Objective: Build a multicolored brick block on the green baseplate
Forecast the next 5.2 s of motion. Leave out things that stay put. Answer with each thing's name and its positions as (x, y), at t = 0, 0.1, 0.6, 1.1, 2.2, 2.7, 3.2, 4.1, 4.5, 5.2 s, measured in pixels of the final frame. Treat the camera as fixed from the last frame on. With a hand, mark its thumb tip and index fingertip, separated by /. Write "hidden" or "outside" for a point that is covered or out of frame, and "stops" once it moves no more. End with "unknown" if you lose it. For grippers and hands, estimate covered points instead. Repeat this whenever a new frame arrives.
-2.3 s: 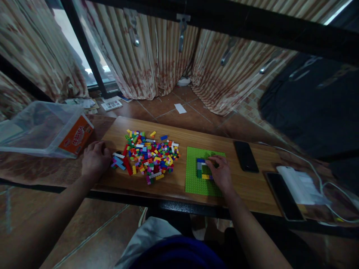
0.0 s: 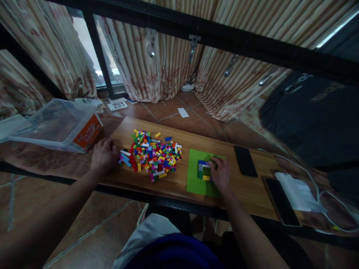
small purple and yellow brick piece: hidden hidden hidden hidden hidden (174, 152) (186, 162) (187, 169) (185, 170) (180, 170)
right hand: (211, 161)/(210, 159) (211, 162)/(210, 159) (212, 161)/(211, 157) (175, 169)/(175, 164) (166, 162)/(163, 158) (172, 156)/(173, 153) (186, 156)/(184, 153) (188, 162)/(184, 164) (187, 165)/(185, 164) (179, 160)/(179, 162)

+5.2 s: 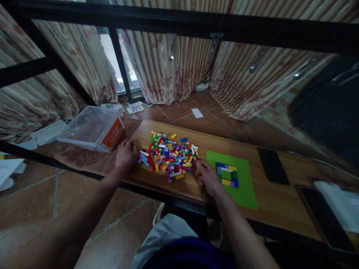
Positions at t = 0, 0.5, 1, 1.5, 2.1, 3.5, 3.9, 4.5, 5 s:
dark blue brick: (184, 140) (184, 140) (184, 140) (184, 140) (184, 140) (234, 179) (242, 182) (233, 172) (231, 173)
right hand: (197, 162)/(196, 163) (198, 166)/(198, 162) (191, 169)/(197, 162) (200, 153)/(199, 151) (189, 146)/(190, 146) (232, 180)/(230, 176) (244, 185)/(244, 184) (233, 172)/(230, 171) (230, 174)/(229, 170)

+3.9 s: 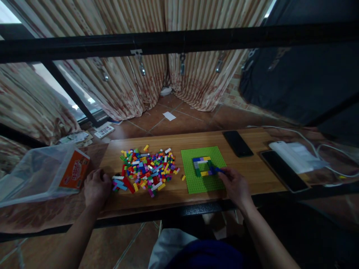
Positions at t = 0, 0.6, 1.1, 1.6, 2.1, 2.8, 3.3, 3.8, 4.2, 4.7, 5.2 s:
dark blue brick: (217, 170) (208, 164) (207, 165) hidden hidden hidden hidden hidden hidden hidden hidden
right hand: (219, 172)/(220, 170) (208, 163)/(206, 163) (206, 166)/(205, 163) (205, 166)/(205, 165) (203, 165)/(207, 167) (210, 161)/(214, 161) (206, 162)/(214, 157) (205, 162)/(213, 156) (209, 160)/(214, 155) (204, 163)/(215, 156) (204, 164)/(214, 156)

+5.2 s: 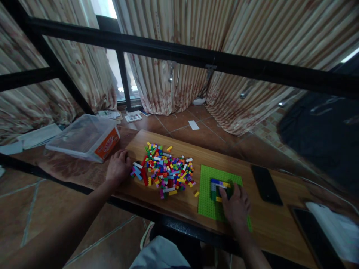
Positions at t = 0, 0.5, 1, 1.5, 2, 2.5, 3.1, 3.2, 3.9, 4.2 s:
small light blue brick: hidden hidden (161, 148) (172, 162) (189, 182) (187, 197) (192, 203) (193, 203) (198, 199) (198, 202)
small lime green brick: hidden hidden hidden hidden (191, 179) (190, 194) (195, 195) (195, 195) (201, 196) (202, 199)
right hand: (222, 188)/(236, 184) (193, 159)/(190, 154) (160, 148)/(160, 148) (175, 161)/(174, 158) (191, 181)/(191, 174) (190, 196)/(188, 190) (194, 200)/(192, 198) (195, 200)/(193, 200) (201, 200)/(199, 192) (200, 203)/(199, 197)

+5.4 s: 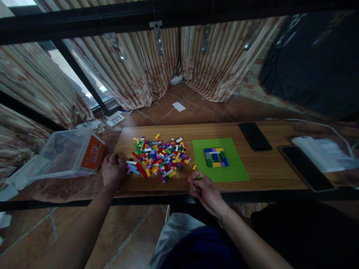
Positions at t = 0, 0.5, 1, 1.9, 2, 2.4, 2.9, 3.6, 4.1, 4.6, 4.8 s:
small light blue brick: hidden (194, 183) (197, 191) (211, 196) (216, 187) (219, 160) (213, 159) (213, 159) (213, 158) (215, 156) (215, 155)
small lime green brick: (197, 178) (191, 181) (193, 190) (206, 202) (207, 198) (199, 190) stops
left hand: (120, 159)/(117, 154) (115, 159)/(112, 154) (189, 191)/(189, 186) (208, 199)/(209, 204) (208, 196)/(210, 200) (201, 191)/(202, 193) stops
right hand: (193, 182)/(194, 178) (189, 185)/(188, 179) (195, 198)/(191, 176) (212, 198)/(207, 196) (218, 191)/(212, 187) (220, 163)/(216, 159) (213, 161)/(210, 159) (214, 159)/(211, 159) (213, 158)/(210, 157) (215, 155)/(212, 159) (215, 157)/(211, 156)

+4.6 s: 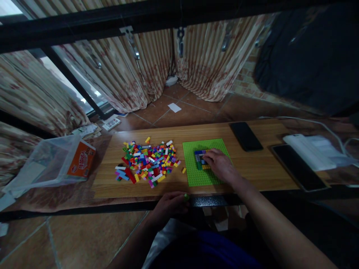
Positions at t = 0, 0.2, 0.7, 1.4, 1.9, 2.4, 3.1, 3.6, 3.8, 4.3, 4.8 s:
small light blue brick: (204, 159) (205, 158) (206, 155) (230, 154) (228, 152) (219, 153) (212, 154) hidden hidden hidden hidden
small lime green brick: (186, 196) (185, 196) (185, 195) (186, 182) hidden hidden hidden hidden hidden hidden hidden
left hand: (186, 196)/(189, 198) (186, 196)/(189, 198) (186, 196)/(189, 199) (187, 175)/(192, 180) (205, 153)/(199, 150) (206, 155)/(198, 151) (207, 160)/(199, 152) (207, 160)/(199, 152) (206, 160)/(201, 153) (206, 160)/(205, 155) (209, 162)/(210, 159)
right hand: (204, 158)/(202, 162) (205, 159)/(201, 158) (207, 157)/(205, 155) (223, 154)/(223, 150) (223, 155)/(223, 151) (219, 156)/(213, 153) (214, 156)/(211, 156) (210, 157)/(207, 158) (210, 158)/(208, 159) (215, 152)/(211, 153) (212, 154)/(211, 155)

